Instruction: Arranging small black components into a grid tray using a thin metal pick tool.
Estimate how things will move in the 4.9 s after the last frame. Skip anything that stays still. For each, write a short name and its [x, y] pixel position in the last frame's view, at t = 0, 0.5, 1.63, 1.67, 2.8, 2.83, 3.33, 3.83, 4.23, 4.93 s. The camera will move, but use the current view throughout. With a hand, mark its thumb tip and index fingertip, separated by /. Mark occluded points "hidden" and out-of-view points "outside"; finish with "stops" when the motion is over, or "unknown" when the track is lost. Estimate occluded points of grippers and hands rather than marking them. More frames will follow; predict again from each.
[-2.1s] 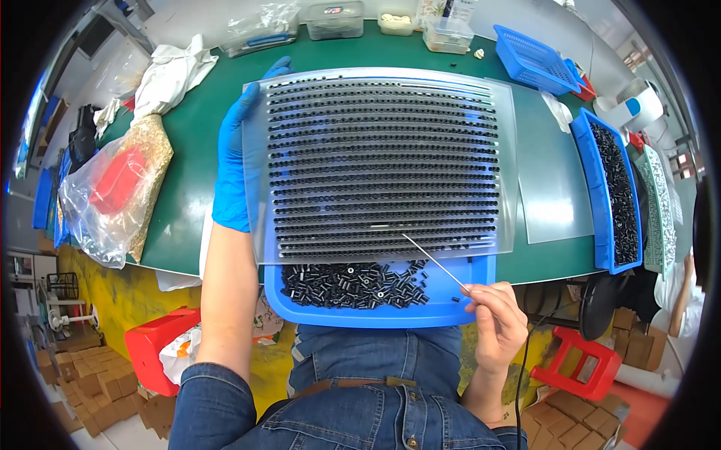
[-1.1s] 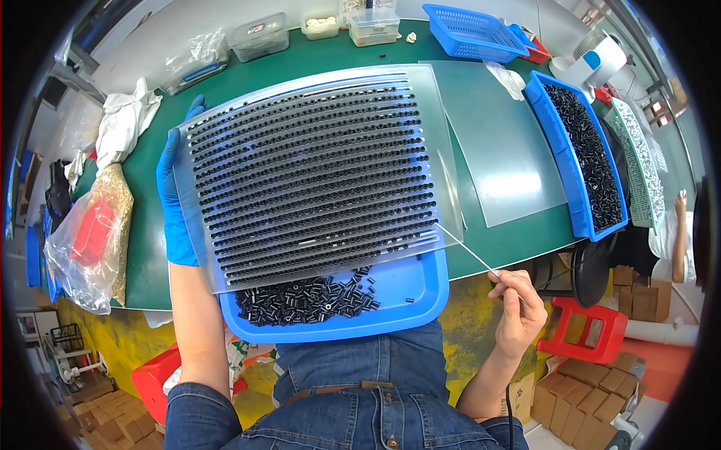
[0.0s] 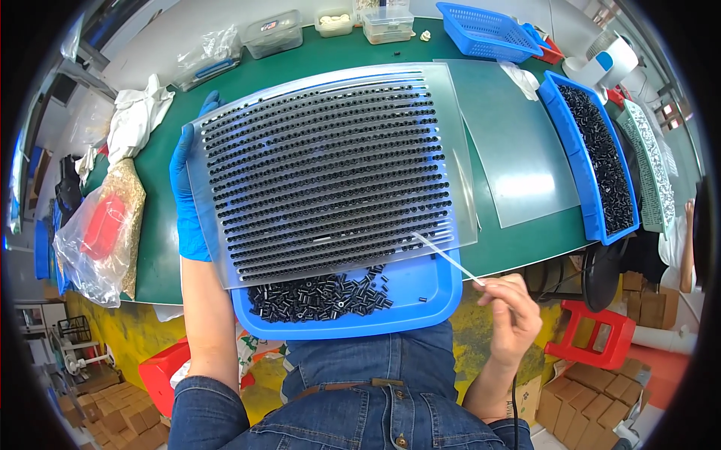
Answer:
thin metal pick: [451, 260] [435, 261] [408, 267] [409, 266] [415, 261] [415, 261] [427, 269] [463, 261] [432, 265] [425, 264]
right hand: [492, 298]/[486, 285] [474, 294]/[467, 282] [451, 298]/[444, 284] [453, 297]/[446, 284] [456, 293]/[449, 279] [453, 293]/[447, 279] [467, 301]/[461, 287] [503, 296]/[496, 282] [476, 296]/[470, 282] [461, 299]/[455, 285]

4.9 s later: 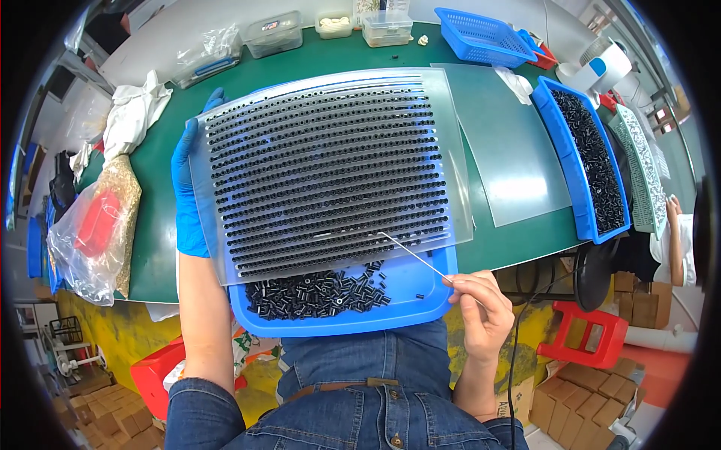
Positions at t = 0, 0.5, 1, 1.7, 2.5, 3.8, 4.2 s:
thin metal pick: [422, 261] [369, 283] [406, 271] [429, 270] [384, 275] [323, 284] [361, 277]
right hand: [458, 294]/[452, 281] [412, 314]/[404, 302] [445, 303]/[440, 289] [471, 303]/[464, 289] [424, 307]/[418, 294] [365, 320]/[356, 309] [405, 311]/[397, 298]

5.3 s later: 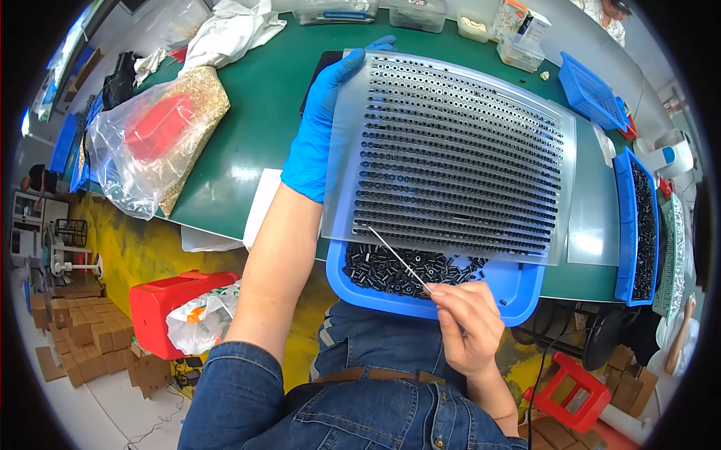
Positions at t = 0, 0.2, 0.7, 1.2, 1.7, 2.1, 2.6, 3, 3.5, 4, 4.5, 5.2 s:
thin metal pick: [402, 262] [419, 262] [462, 268] [403, 271] [435, 271] [408, 274] [395, 269] [394, 268] [380, 276] [369, 272] [383, 275] [387, 272]
right hand: [438, 307]/[433, 294] [455, 306]/[451, 292] [494, 310]/[490, 294] [442, 315]/[439, 303] [471, 312]/[465, 300] [455, 314]/[451, 301] [431, 315]/[430, 299] [430, 314]/[429, 301] [410, 335]/[396, 315] [391, 344]/[373, 317] [409, 332]/[399, 313] [414, 324]/[408, 305]

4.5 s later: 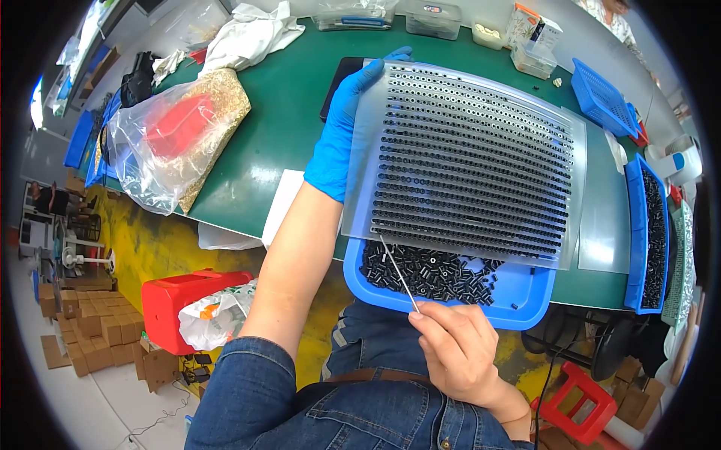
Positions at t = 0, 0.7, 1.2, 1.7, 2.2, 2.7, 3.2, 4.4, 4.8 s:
clear grid tray with rows of black components: [474, 163] [474, 162] [473, 164] [473, 163] [469, 165] [462, 167] stops
thin metal pick: [399, 274] [402, 272] [448, 272] [474, 279] [484, 280] [512, 284] [534, 284] hidden [593, 296]
left hand: [382, 54]/[405, 50] [382, 55]/[407, 50] [383, 55]/[409, 50] [378, 54]/[403, 50] [368, 53]/[394, 48] [360, 54]/[386, 51] [357, 54]/[381, 54] [357, 52]/[385, 50] unknown
right hand: [421, 331]/[413, 311] [427, 324]/[422, 304] [478, 317]/[471, 305] [501, 324]/[497, 312] [506, 323]/[506, 312] [535, 320]/[532, 310] [560, 319]/[552, 309] [585, 229]/[582, 222] [612, 302]/[593, 282]

